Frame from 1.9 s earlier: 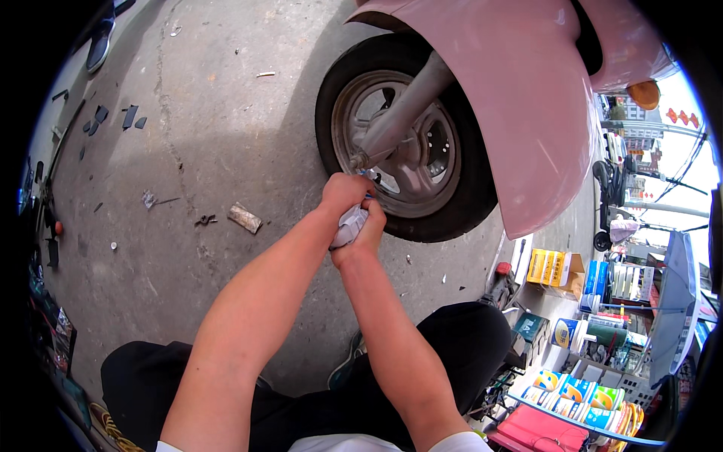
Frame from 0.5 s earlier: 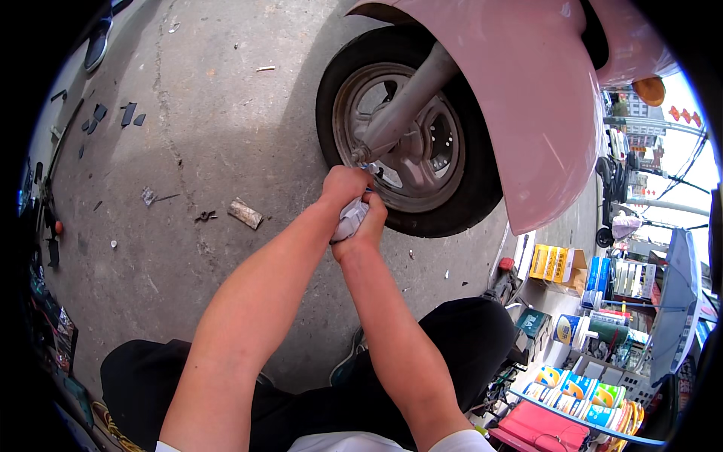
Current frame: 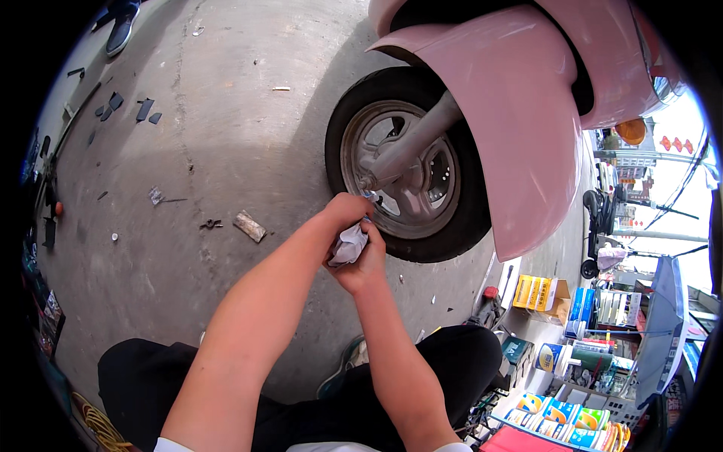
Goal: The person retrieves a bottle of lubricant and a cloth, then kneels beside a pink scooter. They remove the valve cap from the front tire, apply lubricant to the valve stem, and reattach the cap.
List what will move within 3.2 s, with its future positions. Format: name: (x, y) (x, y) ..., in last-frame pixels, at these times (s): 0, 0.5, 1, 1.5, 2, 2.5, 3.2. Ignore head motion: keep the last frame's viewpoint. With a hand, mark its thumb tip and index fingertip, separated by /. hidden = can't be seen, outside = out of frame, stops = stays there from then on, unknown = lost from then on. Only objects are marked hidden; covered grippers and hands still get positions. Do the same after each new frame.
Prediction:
crumpled white and blue lubricant squeeze bottle: (350, 244) (351, 246) (375, 233) (386, 223) (381, 218) (375, 212) (365, 209)
left hand: (370, 211)/(366, 217) (367, 206)/(368, 212) (382, 202)/(382, 210) (386, 194)/(389, 201) (383, 188)/(394, 197) (383, 192)/(386, 206) (367, 192)/(372, 202)
right hand: (362, 222)/(350, 218) (365, 224)/(349, 227) (362, 231)/(390, 219) (372, 224)/(403, 217) (386, 194)/(399, 197) (350, 210)/(388, 201) (350, 202)/(367, 203)

